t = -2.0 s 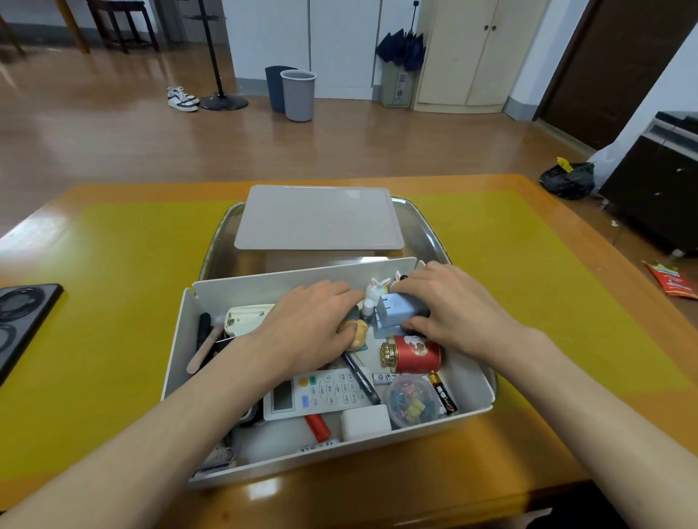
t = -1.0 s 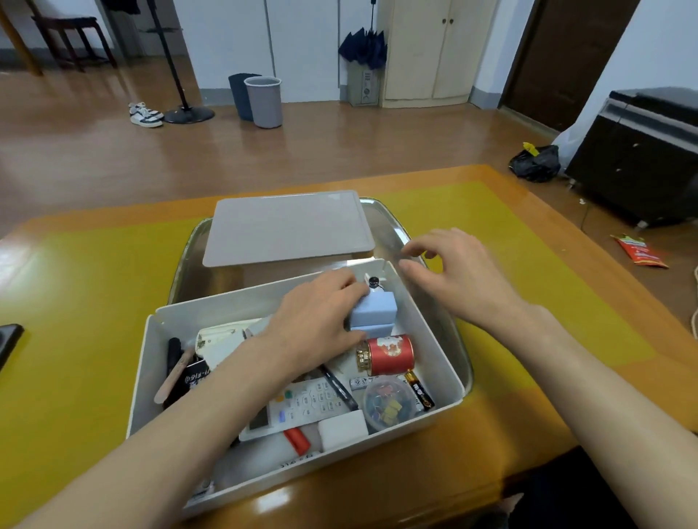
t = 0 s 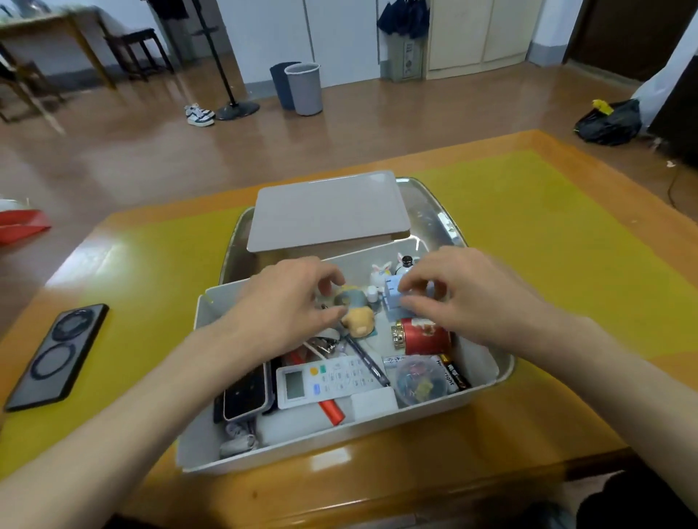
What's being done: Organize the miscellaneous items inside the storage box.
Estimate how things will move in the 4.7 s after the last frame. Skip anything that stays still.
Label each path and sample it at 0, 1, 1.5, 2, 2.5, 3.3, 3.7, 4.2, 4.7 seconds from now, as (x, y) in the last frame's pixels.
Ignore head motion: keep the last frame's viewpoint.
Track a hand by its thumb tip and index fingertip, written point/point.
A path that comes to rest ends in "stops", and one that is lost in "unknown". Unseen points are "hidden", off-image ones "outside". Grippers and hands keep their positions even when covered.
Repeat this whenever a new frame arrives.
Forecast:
white cube charger: (374, 404) (378, 370) (449, 267) (452, 269) (459, 271) (388, 330) stops
red bottle with gold cap: (421, 336) (421, 334) (421, 333) (417, 314) (425, 317) (413, 323) (407, 326) stops
white remote with screen and coloured buttons: (327, 380) (326, 383) (332, 392) (339, 404) (339, 404) (328, 391) (328, 395) (337, 380) (257, 308)
clear round tub of coloured clips: (421, 381) (421, 381) (421, 381) (421, 381) (421, 381) (421, 381) (421, 381) (414, 376) (368, 291)
grey gel pen: (363, 357) (363, 357) (363, 357) (363, 357) (363, 357) (363, 357) (363, 357) (363, 357) (365, 331)
left hand: (348, 306)/(344, 282) (326, 341)/(323, 329) (416, 338)/(404, 316) (415, 342)/(396, 306) (417, 327)/(416, 305) (346, 337)/(351, 325) (349, 349)/(345, 344) (359, 398)/(330, 375) (276, 327)/(250, 310)
right hand: (399, 298)/(402, 296) (367, 391)/(360, 373) (450, 268)/(450, 259) (458, 267)/(454, 260) (465, 270)/(459, 263) (406, 323)/(398, 328) (390, 331)/(387, 320) (388, 409)/(428, 357) (355, 319)/(356, 264)

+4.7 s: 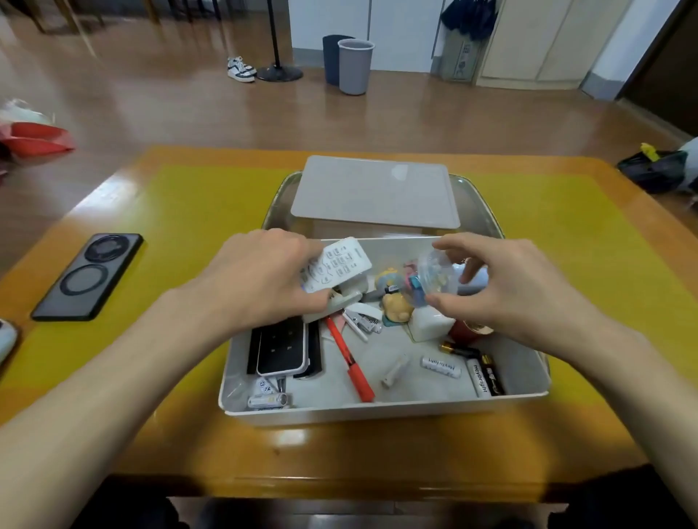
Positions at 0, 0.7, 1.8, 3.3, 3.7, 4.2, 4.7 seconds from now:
clear round tub of coloured clips: (432, 278) (375, 271) stops
grey gel pen: (416, 297) (412, 282) stops
black and gold battery: (492, 374) (492, 374) (492, 374) (492, 374) (492, 374) (472, 371) (452, 368)
black and gold battery: (460, 350) (460, 350) (442, 370) (335, 293) (320, 294) stops
white battery: (396, 370) (396, 370) (419, 348) hidden hidden hidden hidden
left hand: (336, 293)/(309, 271) (351, 282)/(355, 265) (413, 352)/(409, 347) (329, 292)/(322, 291) (396, 392)/(415, 382) (363, 378)/(386, 396) (359, 392)/(377, 394)
right hand: (430, 301)/(426, 248) (428, 297)/(427, 288) (443, 379)/(477, 366) (404, 283)/(402, 287) (491, 356)/(497, 351) (481, 367)/(465, 379) (477, 372)/(458, 363)

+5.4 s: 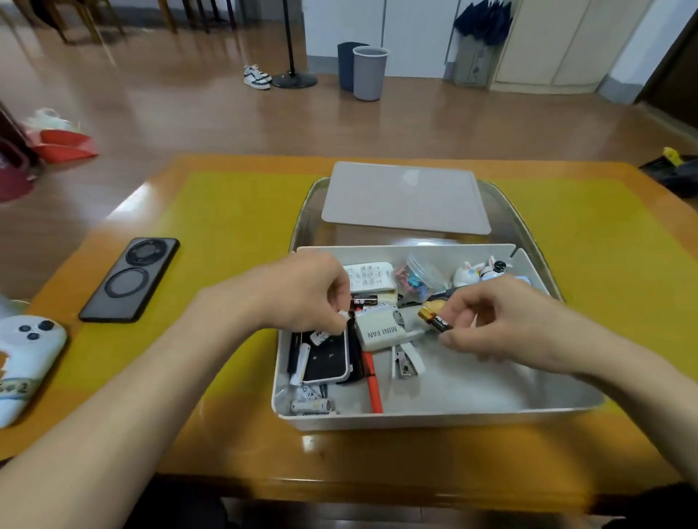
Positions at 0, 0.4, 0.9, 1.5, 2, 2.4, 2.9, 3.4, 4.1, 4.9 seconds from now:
white remote with screen and coloured buttons: (354, 278) (354, 278) (336, 279) (333, 269) (482, 342) (485, 396) (483, 398) (487, 397) (495, 295) (483, 308)
black and gold battery: (436, 321) (352, 398) stops
white battery: (327, 330) (311, 352) stops
left hand: (340, 320)/(340, 314) (315, 294)/(316, 297) (281, 261)/(272, 268) (278, 252)/(263, 260) (346, 272)/(330, 281) (425, 329)/(422, 327) (430, 344)/(447, 341) (384, 316)/(379, 292) (339, 380)/(339, 308) (337, 334)/(325, 314)
right hand: (440, 339)/(443, 333) (368, 357)/(368, 354) (354, 280)/(355, 269) (352, 275)/(358, 267) (520, 356)/(507, 357) (523, 391)/(519, 379) (496, 400)/(476, 375) (497, 402)/(497, 366) (495, 321)/(532, 318) (487, 328)/(521, 320)

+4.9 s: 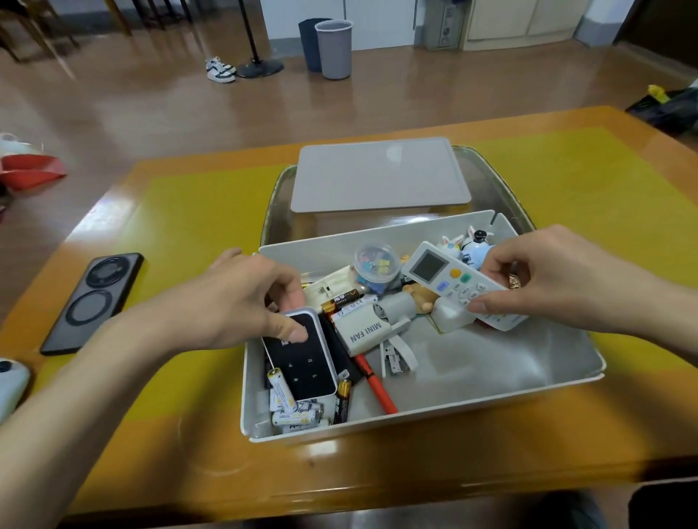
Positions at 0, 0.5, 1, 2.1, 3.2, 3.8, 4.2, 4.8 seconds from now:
white remote with screen and coloured buttons: (462, 286) (508, 253) (524, 269) (489, 378) stops
black Wi-Fi device with white rim: (299, 356) (448, 341) (503, 367) (486, 350) stops
white mini fan: (371, 321) (371, 321) (371, 321) (377, 322) (288, 330) (260, 266) (318, 338) (316, 357)
slim black rectangular case: (338, 349) (338, 349) (338, 349) (338, 349) (338, 349) (323, 356) (468, 277) (474, 331)
left hand: (309, 335)/(294, 315) (427, 311)/(434, 303) (484, 363)/(489, 333) (380, 349)/(363, 311) (286, 344)/(283, 314) (269, 276)/(258, 255) (333, 350)/(310, 321) (324, 302)/(321, 283)
right hand: (471, 307)/(507, 293) (509, 281)/(538, 275) (536, 292)/(534, 285) (511, 335)/(509, 341) (333, 353)/(356, 350) (315, 374)/(362, 357) (479, 298)/(498, 276) (493, 335)/(494, 319)

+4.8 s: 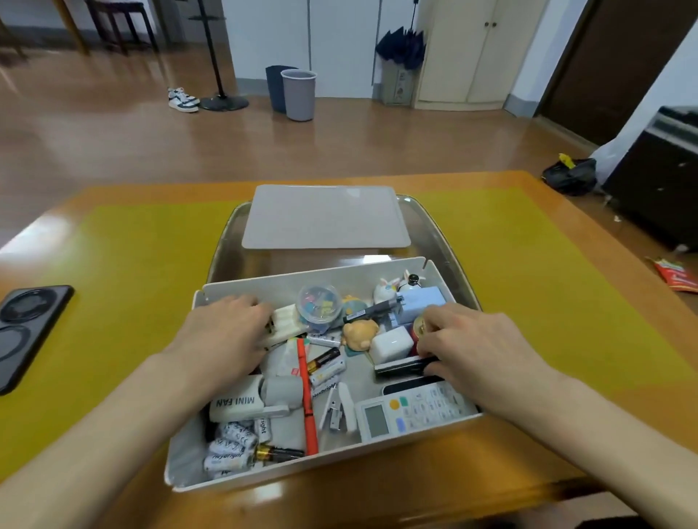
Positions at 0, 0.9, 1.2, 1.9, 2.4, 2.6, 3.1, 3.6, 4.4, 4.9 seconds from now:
clear round tub of coloured clips: (318, 307) (318, 307) (318, 307) (318, 307) (318, 307) (318, 307) (288, 314) (320, 306) (442, 333) (471, 383)
white mini fan: (253, 397) (253, 397) (253, 397) (253, 397) (253, 397) (253, 397) (247, 376) (219, 313) (335, 346) (404, 363)
cream oblong remote: (281, 324) (290, 295) (417, 370) (423, 387) (419, 394) stops
left hand: (267, 340)/(265, 320) (285, 328)/(284, 300) (410, 398)/(403, 354) (363, 364)/(368, 340) (282, 325)/(280, 308) (276, 371)/(265, 346) (252, 401)/(249, 374) (246, 342)/(249, 301) (347, 360)/(342, 335) (408, 392)/(401, 346)
right hand: (422, 371)/(423, 356) (439, 338)/(443, 339) (443, 323)/(444, 324) (441, 406)/(449, 372) (419, 345)/(429, 342) (380, 328)/(386, 331) (276, 335)/(295, 300) (306, 319)/(308, 280) (453, 364)/(425, 310) (464, 362)/(455, 340)

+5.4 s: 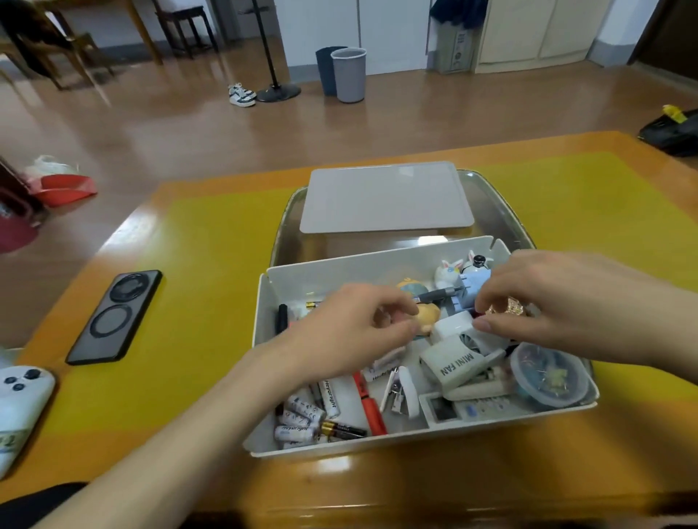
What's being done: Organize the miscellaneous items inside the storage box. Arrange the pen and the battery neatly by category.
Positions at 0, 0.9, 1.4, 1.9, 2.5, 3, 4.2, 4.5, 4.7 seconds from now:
red pen: (369, 404) (353, 382) (370, 323) (354, 287) (390, 268) (379, 293) (435, 250) (423, 249) (419, 252)
pale pink pen: hidden hidden (287, 335) (318, 293) (408, 277) (385, 288) (444, 245) (432, 243) (428, 246)
black marker pen: (271, 381) (271, 381) (271, 381) (271, 381) (286, 386) (332, 310) (442, 314) (440, 312) (450, 309)
grey gel pen: (302, 374) (302, 374) (302, 374) (302, 374) (302, 374) (302, 374) (329, 346) (337, 330) (304, 354)
left hand: (420, 321)/(422, 317) (310, 336)/(297, 306) (307, 302)/(295, 297) (325, 279)/(312, 277) (294, 379)/(320, 377) (348, 326)/(348, 322) (312, 341)/(330, 324) (327, 333)/(319, 340) (302, 354)/(293, 347)
right hand: (478, 320)/(479, 316) (330, 367)/(370, 361) (349, 303)/(369, 330) (320, 304)/(340, 317) (372, 276)/(406, 309) (351, 314)/(370, 329) (416, 249)/(413, 279) (407, 247)/(401, 278) (400, 250)/(401, 284)

